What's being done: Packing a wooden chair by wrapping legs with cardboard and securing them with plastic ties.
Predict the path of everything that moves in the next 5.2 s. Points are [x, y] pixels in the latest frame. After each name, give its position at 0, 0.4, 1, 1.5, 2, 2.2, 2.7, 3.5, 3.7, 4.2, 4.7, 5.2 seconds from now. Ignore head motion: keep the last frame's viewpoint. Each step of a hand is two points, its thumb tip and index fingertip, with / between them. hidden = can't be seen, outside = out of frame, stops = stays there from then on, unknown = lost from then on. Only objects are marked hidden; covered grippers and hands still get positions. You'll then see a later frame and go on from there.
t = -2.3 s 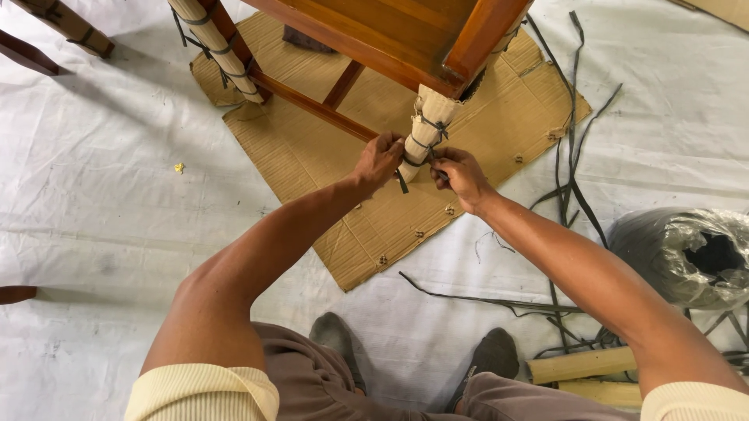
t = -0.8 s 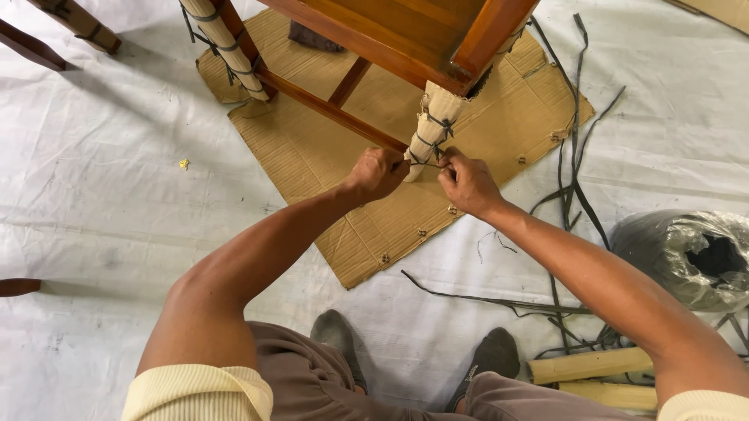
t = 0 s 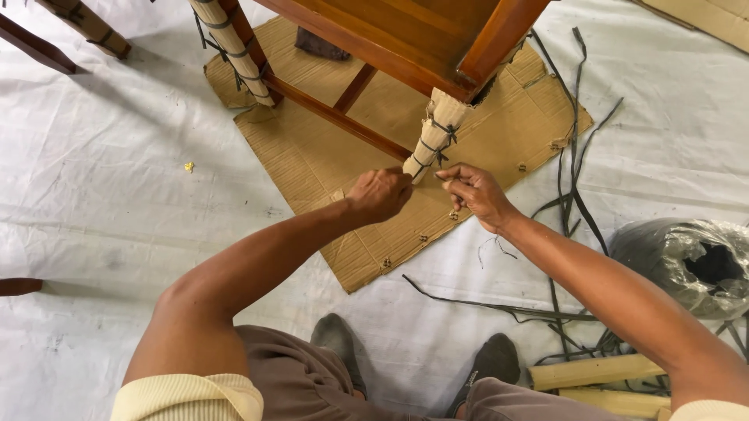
left hand: [410, 184]/[400, 195] [429, 194]/[429, 192] [417, 170]/[414, 172] [418, 169]/[418, 169] [420, 176]/[420, 177] [420, 182]/[422, 175] [414, 179]/[416, 170] [415, 166]/[413, 163] [416, 167]/[414, 165] [420, 167]/[416, 163] [452, 192]/[449, 185] [502, 218]/[495, 215]
right hand: [447, 184]/[439, 180] [431, 184]/[423, 173] [423, 181]/[423, 175] [429, 178]/[426, 177] [431, 176]/[429, 175] [429, 179]/[426, 174] [427, 184]/[421, 178] [428, 183]/[429, 185] [421, 181]/[428, 190] [424, 189]/[432, 196] [454, 225]/[452, 221] [570, 234]/[567, 229]

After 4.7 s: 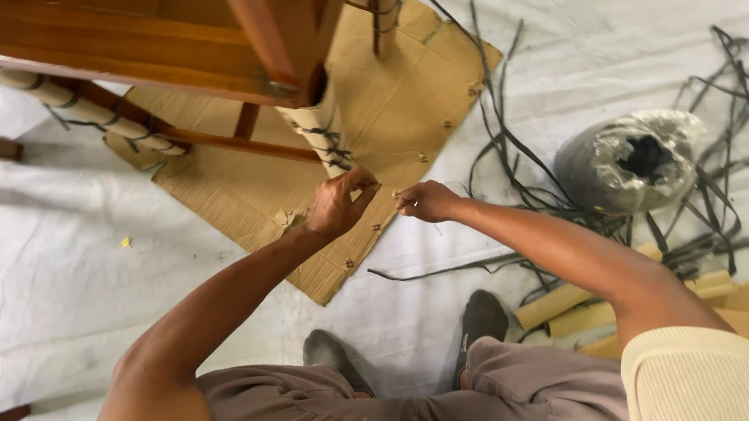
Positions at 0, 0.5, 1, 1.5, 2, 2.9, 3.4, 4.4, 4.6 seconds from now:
black plastic tie: hidden hidden hidden [506, 197] [416, 154] [410, 165] [410, 164] [379, 202] [380, 177]
curved black plastic strip: hidden hidden hidden hidden [426, 205] [414, 227] [400, 245] stops
thin black plastic tie: hidden hidden hidden hidden [426, 153] [382, 162] [378, 165] [367, 174] [367, 174]
left hand: [374, 186]/[369, 181] [435, 192]/[429, 191] [466, 202]/[459, 199] [455, 200]/[450, 199] [441, 186]/[431, 185] [397, 178]/[398, 185] [423, 205]/[424, 191] [359, 208]/[359, 212] [336, 199]/[337, 203]
right hand: [402, 211]/[400, 208] [518, 178]/[515, 174] [532, 214]/[527, 210] [518, 200]/[518, 200] [429, 170]/[435, 174] [441, 172]/[441, 180] [434, 159]/[435, 168] [399, 199]/[403, 197] [412, 175]/[419, 172]

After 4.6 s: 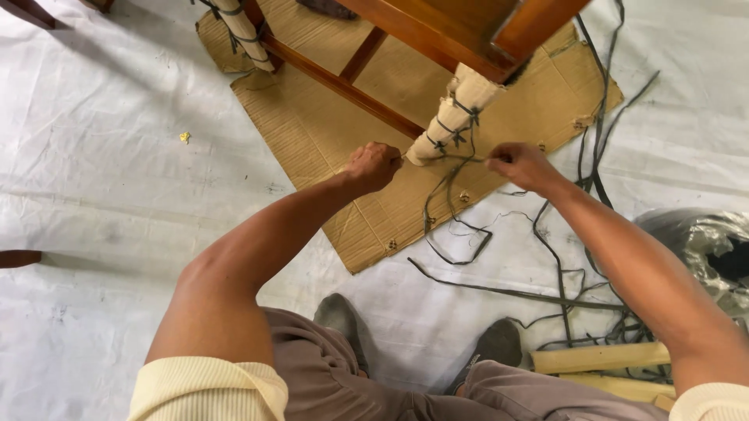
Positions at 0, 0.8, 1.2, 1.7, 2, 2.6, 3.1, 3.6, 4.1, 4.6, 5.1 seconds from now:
black plastic tie: [451, 157] [405, 125] [408, 134] [453, 148] [439, 158] [425, 164] [424, 166] [421, 159] [428, 158] [421, 160] [419, 151]
left hand: [401, 161]/[399, 166] [400, 122]/[393, 93] [403, 134]/[405, 135] [415, 152]/[412, 155] [414, 152]/[419, 154] [419, 151]/[423, 155] [424, 157]/[429, 162] [426, 164]/[429, 167] [436, 176]/[439, 175] [420, 175]/[418, 168] [417, 150]/[415, 159]
right hand: [483, 166]/[489, 166] [433, 105]/[426, 110] [454, 116]/[454, 109] [464, 156]/[467, 158] [451, 170]/[451, 175] [420, 174]/[426, 176] [426, 184]/[426, 181] [424, 157]/[425, 153] [423, 149]/[431, 153] [431, 156]/[425, 148] [430, 158]/[428, 152]

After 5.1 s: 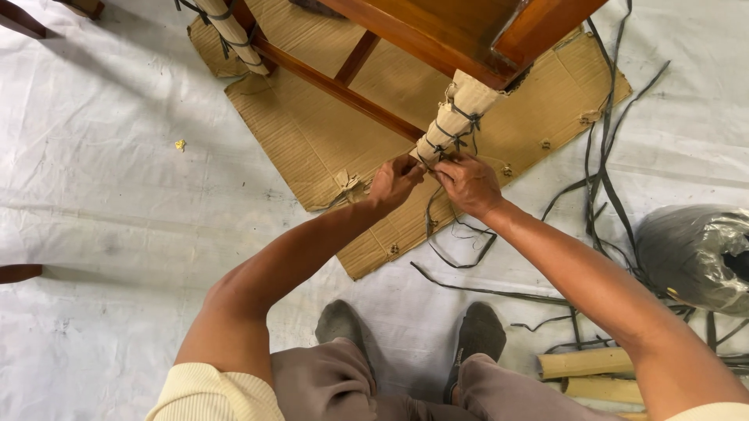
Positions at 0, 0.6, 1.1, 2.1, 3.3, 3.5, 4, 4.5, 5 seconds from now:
left hand: [424, 165]/[422, 172] [430, 163]/[431, 167] [429, 163]/[428, 170] [433, 177]/[423, 178] [417, 157]/[413, 162] [420, 167]/[413, 170] [418, 182]/[416, 184] [438, 183]/[440, 181] [425, 163]/[425, 161]
right hand: [438, 174]/[435, 168] [440, 168]/[441, 165] [439, 166]/[442, 166] [439, 176]/[435, 169] [462, 143]/[471, 152] [461, 152]/[467, 151] [441, 175]/[440, 174] [441, 172]/[435, 162] [439, 169]/[435, 162]

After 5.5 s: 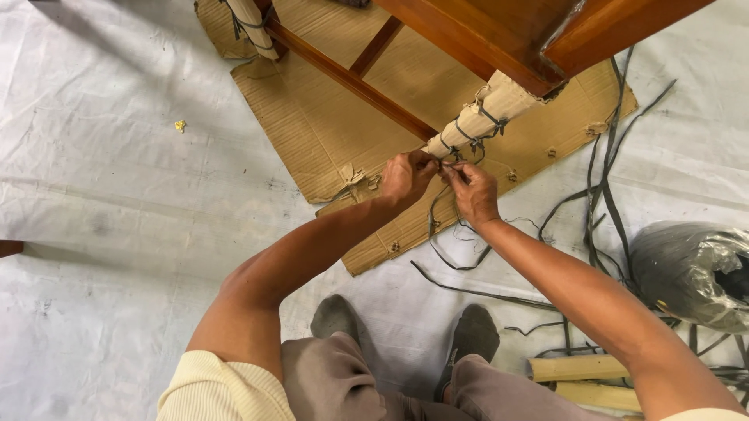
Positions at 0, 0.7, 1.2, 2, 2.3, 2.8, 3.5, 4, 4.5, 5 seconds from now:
black plastic tie: [440, 164] [441, 163] [441, 163] [442, 165] [441, 167] [447, 171] [443, 181] [441, 182] [437, 169] [438, 165]
left hand: [433, 163]/[434, 164] [434, 164]/[434, 165] [433, 173]/[438, 169] [434, 168]/[434, 166] [434, 170]/[434, 165] [432, 162]/[432, 162] [440, 175]/[438, 173] [442, 165]/[440, 170] [432, 175]/[430, 168] [407, 208]/[409, 195]
right hand: [447, 169]/[444, 167] [447, 167]/[445, 167] [442, 172]/[443, 165] [444, 171]/[444, 167] [445, 173]/[445, 168] [455, 179]/[455, 180] [439, 191]/[445, 192] [439, 193]/[441, 194] [434, 225]/[432, 218] [468, 229]/[438, 209]

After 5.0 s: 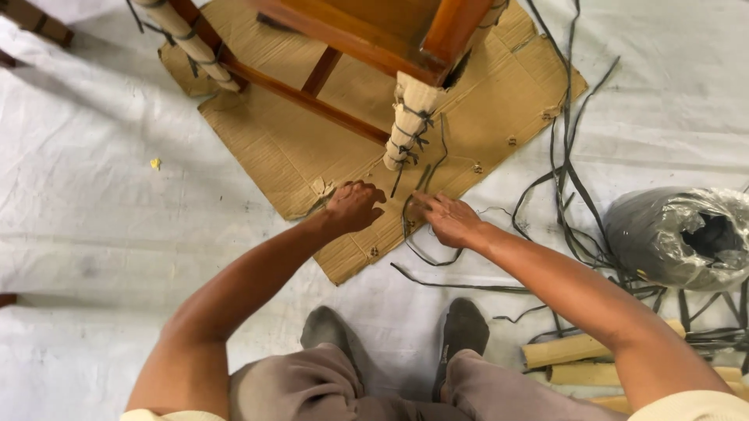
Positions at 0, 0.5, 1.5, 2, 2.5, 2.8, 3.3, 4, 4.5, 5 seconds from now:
thin black plastic tie: [445, 156] [450, 160] [469, 151] [427, 196] [417, 207] [413, 190] [378, 151] [380, 153] [384, 165] [417, 183]
left hand: [380, 210]/[381, 198] [356, 205]/[362, 198] [399, 198]/[411, 180] [414, 196]/[407, 202] [401, 203]/[396, 207] [392, 194]/[388, 198] [371, 149]/[362, 127] [374, 155]/[371, 161] [383, 183]/[387, 185] [388, 190]/[393, 189]
right hand: [442, 220]/[412, 207] [456, 208]/[438, 201] [471, 189]/[471, 183] [443, 191]/[440, 196] [436, 213]/[434, 215] [439, 190]/[445, 196] [447, 119]/[452, 127] [429, 143]/[428, 139] [434, 176]/[434, 176] [428, 199]/[432, 204]

